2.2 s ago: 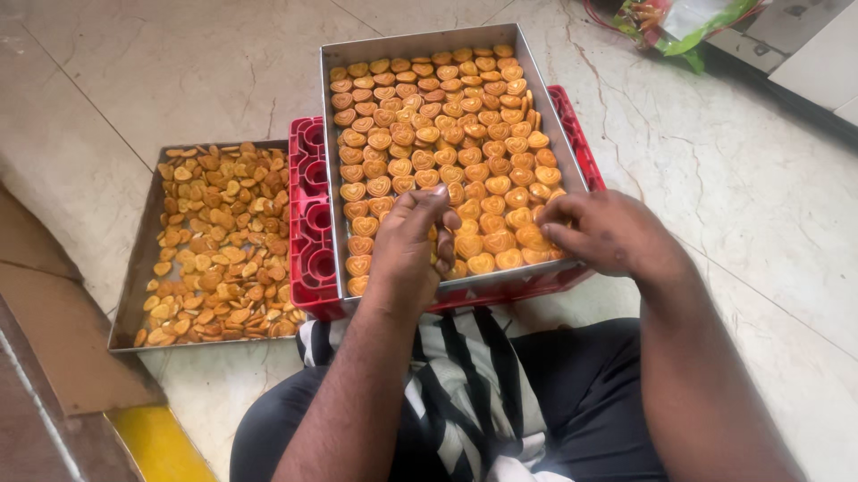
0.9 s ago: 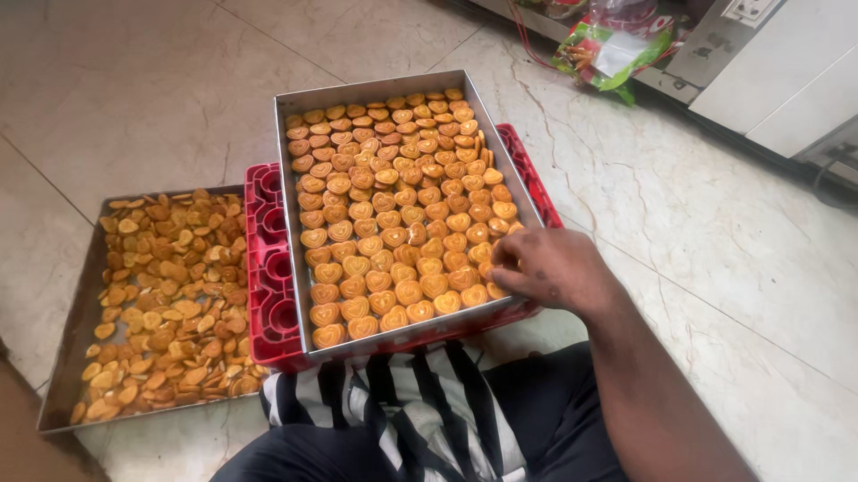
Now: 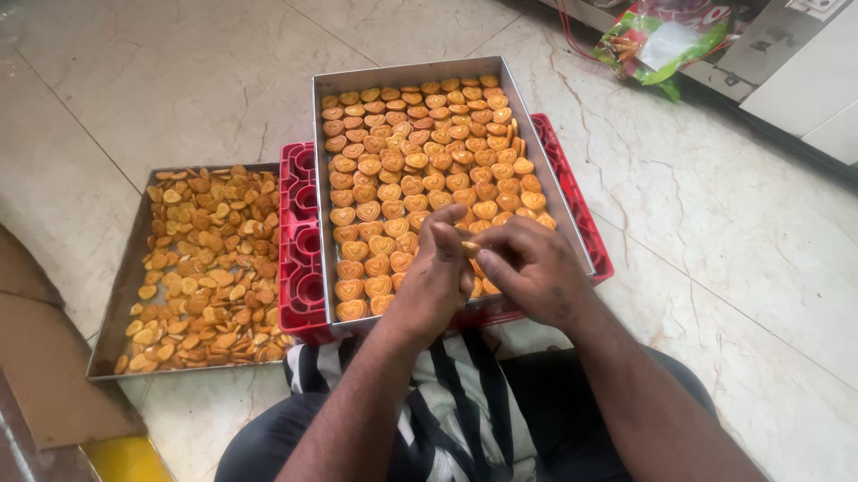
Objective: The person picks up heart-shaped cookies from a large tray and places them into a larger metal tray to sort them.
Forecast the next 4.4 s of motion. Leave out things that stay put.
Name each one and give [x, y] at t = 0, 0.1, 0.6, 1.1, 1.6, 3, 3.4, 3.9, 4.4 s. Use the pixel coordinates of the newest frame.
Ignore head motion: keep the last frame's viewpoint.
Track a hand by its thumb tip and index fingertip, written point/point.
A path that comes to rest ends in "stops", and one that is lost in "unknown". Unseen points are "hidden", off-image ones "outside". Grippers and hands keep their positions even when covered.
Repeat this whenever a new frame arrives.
heart-shaped cookie: [471, 246] [477, 249] [493, 249] [511, 244] [504, 242] hidden hidden hidden hidden
left hand: [434, 232]/[456, 209] [440, 218]/[462, 214] [479, 239]/[482, 250] [441, 219]/[438, 220] [425, 213]/[423, 220] [448, 217]/[458, 220] [449, 217]/[459, 218] [152, 215]/[162, 226] [256, 326]/[194, 312]
right hand: [479, 263]/[479, 245] [494, 251]/[493, 241] [504, 266]/[486, 236] [521, 250]/[507, 229] [515, 257]/[510, 246] [561, 258]/[547, 254] [557, 261]/[550, 252] [546, 229]/[539, 209] [544, 205]/[558, 176]

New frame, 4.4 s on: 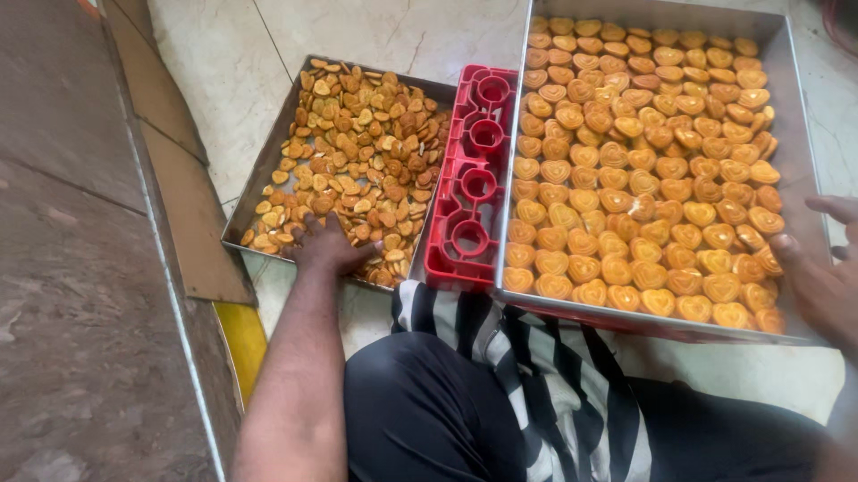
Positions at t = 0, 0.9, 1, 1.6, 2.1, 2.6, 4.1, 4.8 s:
handful of heart-shaped cookies: hidden hidden [344, 192] [357, 166] [619, 165] [722, 269] [688, 255] [721, 285]
heart-shaped cookie: hidden hidden hidden hidden hidden [795, 281] [760, 286] hidden
left hand: [381, 248]/[327, 214] [373, 208]/[356, 201] [360, 187]/[342, 188] [336, 138]/[336, 139] [642, 115]/[625, 127] [787, 262]/[757, 272] [739, 224]/[709, 208] [773, 259]/[746, 240]
right hand: [777, 236]/[811, 205] [770, 257]/[784, 229] [767, 258]/[778, 227] [763, 259]/[775, 230] [803, 250]/[835, 217] [789, 304]/[792, 259] [770, 302]/[759, 288] [828, 298]/[841, 267]

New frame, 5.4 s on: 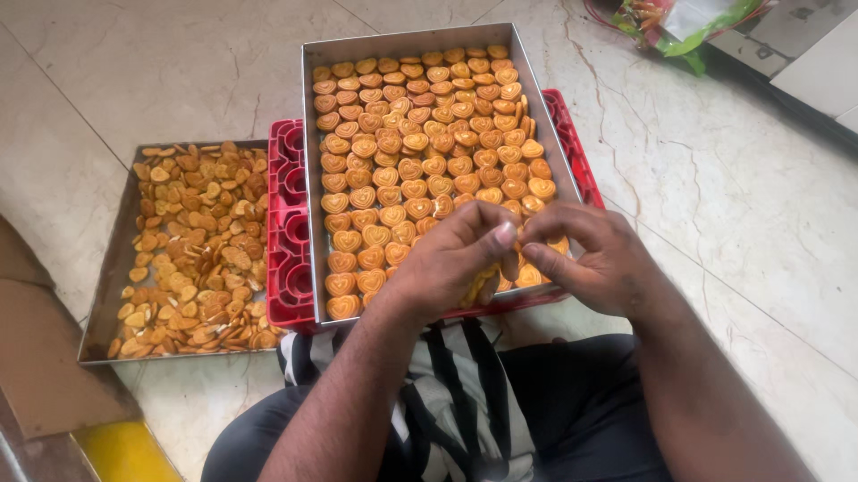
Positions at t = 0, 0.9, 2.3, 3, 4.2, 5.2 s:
handful of heart-shaped cookies: [483, 278] [476, 257] [470, 256] [487, 262] [464, 245] [453, 240]
left hand: [507, 221]/[518, 233] [496, 209]/[493, 206] [485, 203]/[484, 202] [479, 199]/[496, 200] [459, 195]/[477, 202] [449, 189]/[459, 201]
right hand: [528, 253]/[530, 241] [576, 242]/[570, 231] [577, 243]/[571, 229] [498, 262]/[495, 227] [499, 265]/[492, 230] [572, 239]/[567, 236]

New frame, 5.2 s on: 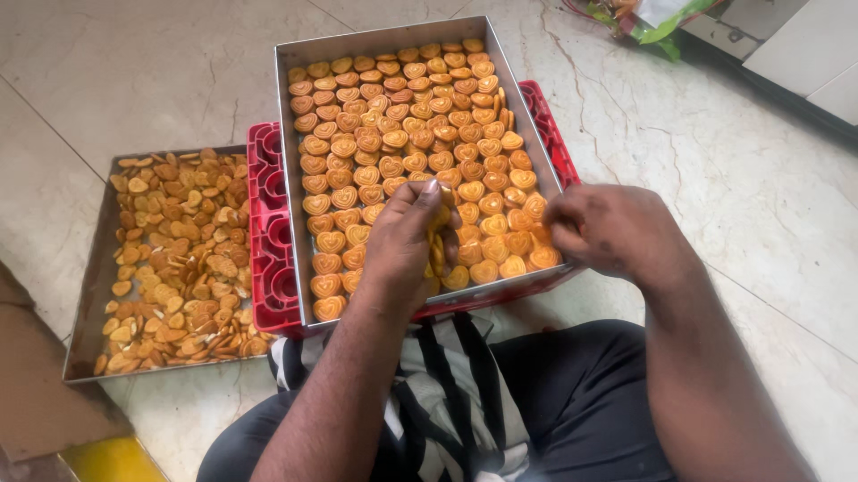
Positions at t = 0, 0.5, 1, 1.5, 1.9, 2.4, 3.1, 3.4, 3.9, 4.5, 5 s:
handful of heart-shaped cookies: [438, 234] [438, 235] [419, 223] [326, 233] [255, 225] [265, 222] [152, 235] [200, 220] [223, 213] [187, 216] [168, 229]
heart-shaped cookie: hidden hidden hidden hidden [321, 225] [336, 239] [315, 242] [321, 247] [296, 208] hidden hidden
left hand: [431, 184]/[442, 196] [429, 184]/[440, 198] [400, 169]/[417, 185] [292, 167]/[296, 172] [222, 175]/[231, 191] [224, 167]/[235, 182] [66, 210]/[116, 216] [136, 185]/[170, 197] [163, 180]/[210, 176] [114, 212]/[158, 191] [65, 219]/[126, 183]
right hand: [557, 228]/[551, 226] [556, 233]/[553, 229] [531, 222]/[534, 193] [335, 243]/[324, 227] [331, 214]/[328, 211] [347, 243]/[353, 232] [321, 245]/[315, 231] [332, 265]/[321, 250] [298, 215]/[319, 213] [221, 207]/[226, 199] [219, 223]/[221, 206]

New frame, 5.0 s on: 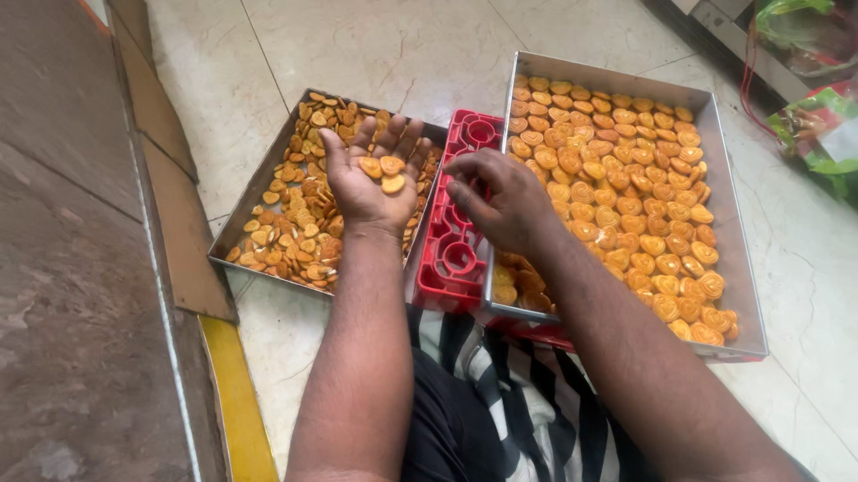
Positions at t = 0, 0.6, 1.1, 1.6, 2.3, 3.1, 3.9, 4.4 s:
handful of heart-shaped cookies: [383, 171] hidden hidden hidden [475, 207] hidden hidden hidden
heart-shaped cookie: hidden hidden [508, 161] [511, 245] [504, 248] hidden [505, 251] [505, 251]
heart-shaped cookie: hidden hidden hidden hidden hidden hidden [544, 227] [535, 254]
left hand: [319, 131]/[371, 120] [438, 132]/[453, 140] [479, 133]/[511, 142] [472, 142]/[483, 158] [464, 134]/[475, 153] [556, 174]/[532, 151] [536, 158]/[534, 159] [525, 153]/[518, 158]
right hand: [450, 187]/[451, 172] [468, 181]/[455, 168] [508, 168]/[517, 153] [522, 245]/[513, 238] [510, 246]/[504, 237] [536, 207]/[537, 192] [554, 231]/[559, 221] [553, 252]/[545, 243]

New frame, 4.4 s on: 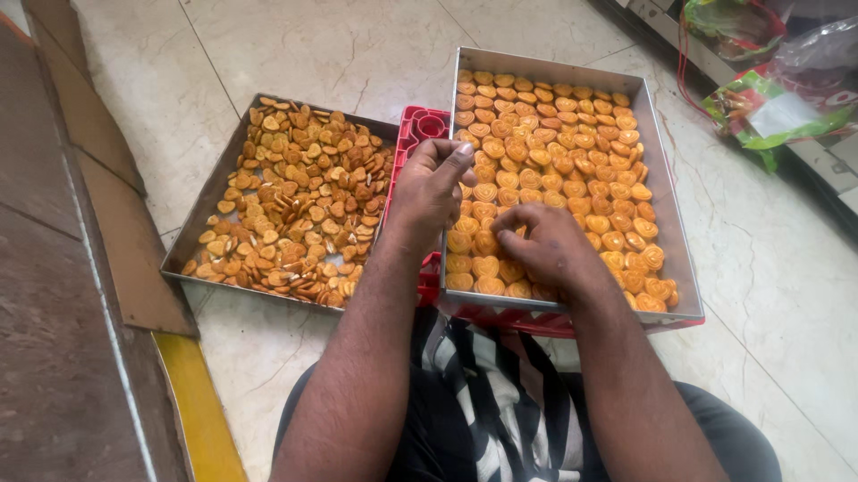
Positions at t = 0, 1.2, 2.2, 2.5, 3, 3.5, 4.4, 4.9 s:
handful of heart-shaped cookies: hidden hidden hidden hidden hidden [262, 196] [467, 164] [515, 191]
left hand: [466, 145]/[463, 150] [515, 178]/[540, 173] [266, 152]/[276, 172] [340, 255]/[290, 228] [315, 243]/[292, 236] [268, 194]/[263, 196] [455, 116]/[456, 110] [515, 143]/[512, 132]
right hand: [505, 239]/[497, 232] [524, 256]/[527, 236] [522, 241]/[519, 232] [521, 246]/[523, 238] [520, 244]/[523, 234] [526, 243]/[526, 231] [531, 229]/[533, 212] [536, 253]/[534, 221]

